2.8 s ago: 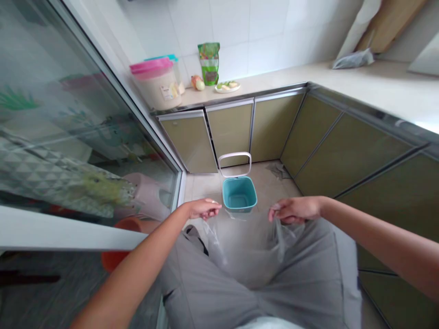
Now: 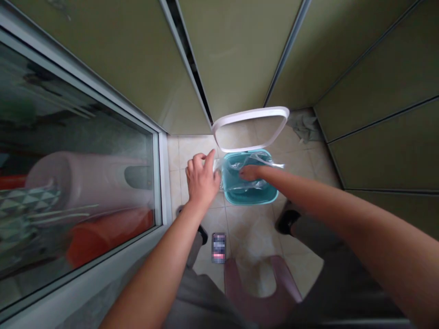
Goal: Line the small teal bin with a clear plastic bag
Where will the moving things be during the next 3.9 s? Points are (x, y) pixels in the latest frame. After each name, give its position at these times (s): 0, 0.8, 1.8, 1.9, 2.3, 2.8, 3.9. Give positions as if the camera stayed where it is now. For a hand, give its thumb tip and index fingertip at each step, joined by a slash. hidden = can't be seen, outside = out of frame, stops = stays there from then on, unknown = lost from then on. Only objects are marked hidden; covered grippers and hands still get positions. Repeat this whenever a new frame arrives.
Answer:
clear plastic bag: (248, 175) (249, 181) (249, 186) (250, 186) (251, 188) (249, 179) (250, 179)
left hand: (217, 172)/(216, 153) (219, 195)/(223, 194) (218, 197)/(221, 195) (218, 192)/(219, 189) (217, 177)/(215, 170) (218, 162)/(220, 164) (211, 141)/(212, 142)
right hand: (241, 177)/(241, 178) (283, 180)/(275, 175) (280, 186)/(280, 187) (282, 182)/(283, 186) (280, 180)/(281, 169) (274, 157)/(272, 162) (286, 132)/(280, 129)

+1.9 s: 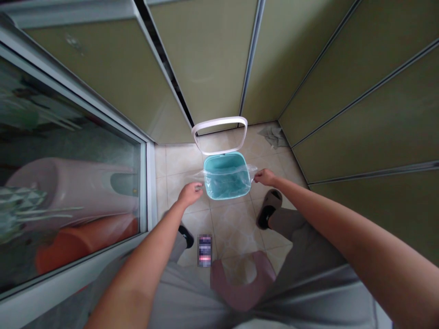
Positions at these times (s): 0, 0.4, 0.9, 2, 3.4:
left hand: (201, 190)/(202, 188) (200, 177)/(198, 171) (201, 165)/(203, 167) (193, 145)/(194, 147) (210, 198)/(205, 181)
right hand: (254, 179)/(256, 182) (251, 176)/(252, 167) (247, 159)/(247, 163) (251, 138)/(248, 135) (218, 191)/(214, 181)

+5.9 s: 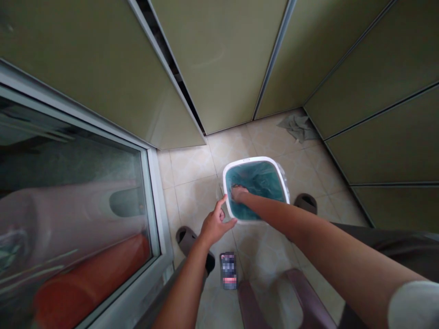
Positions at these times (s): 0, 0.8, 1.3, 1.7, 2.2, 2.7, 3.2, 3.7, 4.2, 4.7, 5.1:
white hinged rim of teal bin: (256, 190) (256, 190) (256, 190) (256, 190) (256, 190) (256, 190) (255, 189) (256, 192) (257, 195) (254, 147) (252, 141)
left hand: (235, 219)/(224, 195) (238, 219)/(226, 194) (246, 237)/(245, 227) (246, 262)/(247, 240) unknown
right hand: (232, 198)/(232, 192) (259, 208)/(260, 209) (300, 229)/(291, 225) (312, 237)/(298, 225) unknown

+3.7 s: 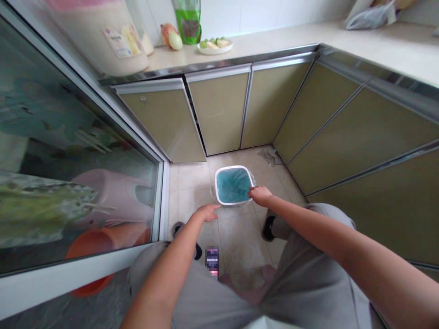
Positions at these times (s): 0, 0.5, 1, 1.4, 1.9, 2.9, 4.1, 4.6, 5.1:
clear plastic bag: (234, 186) (234, 186) (234, 186) (234, 186) (234, 186) (244, 195) (237, 221) (238, 211) (240, 209)
white hinged rim of teal bin: (234, 186) (233, 184) (230, 155) (230, 152) (230, 153) (230, 153) (230, 153) (230, 153) (230, 157)
left hand: (218, 218)/(221, 205) (217, 219)/(221, 204) (218, 216)/(220, 207) (211, 201)/(212, 200) (212, 193)/(212, 193) (208, 201)/(206, 211) (211, 208)/(210, 212) (209, 193)/(209, 195) (214, 200)/(210, 195)
right hand: (253, 197)/(251, 199) (253, 196)/(252, 199) (246, 144)/(246, 145) (248, 141)/(247, 144) (255, 174)/(253, 173) (278, 188)/(281, 199) (265, 199)/(265, 201) unknown

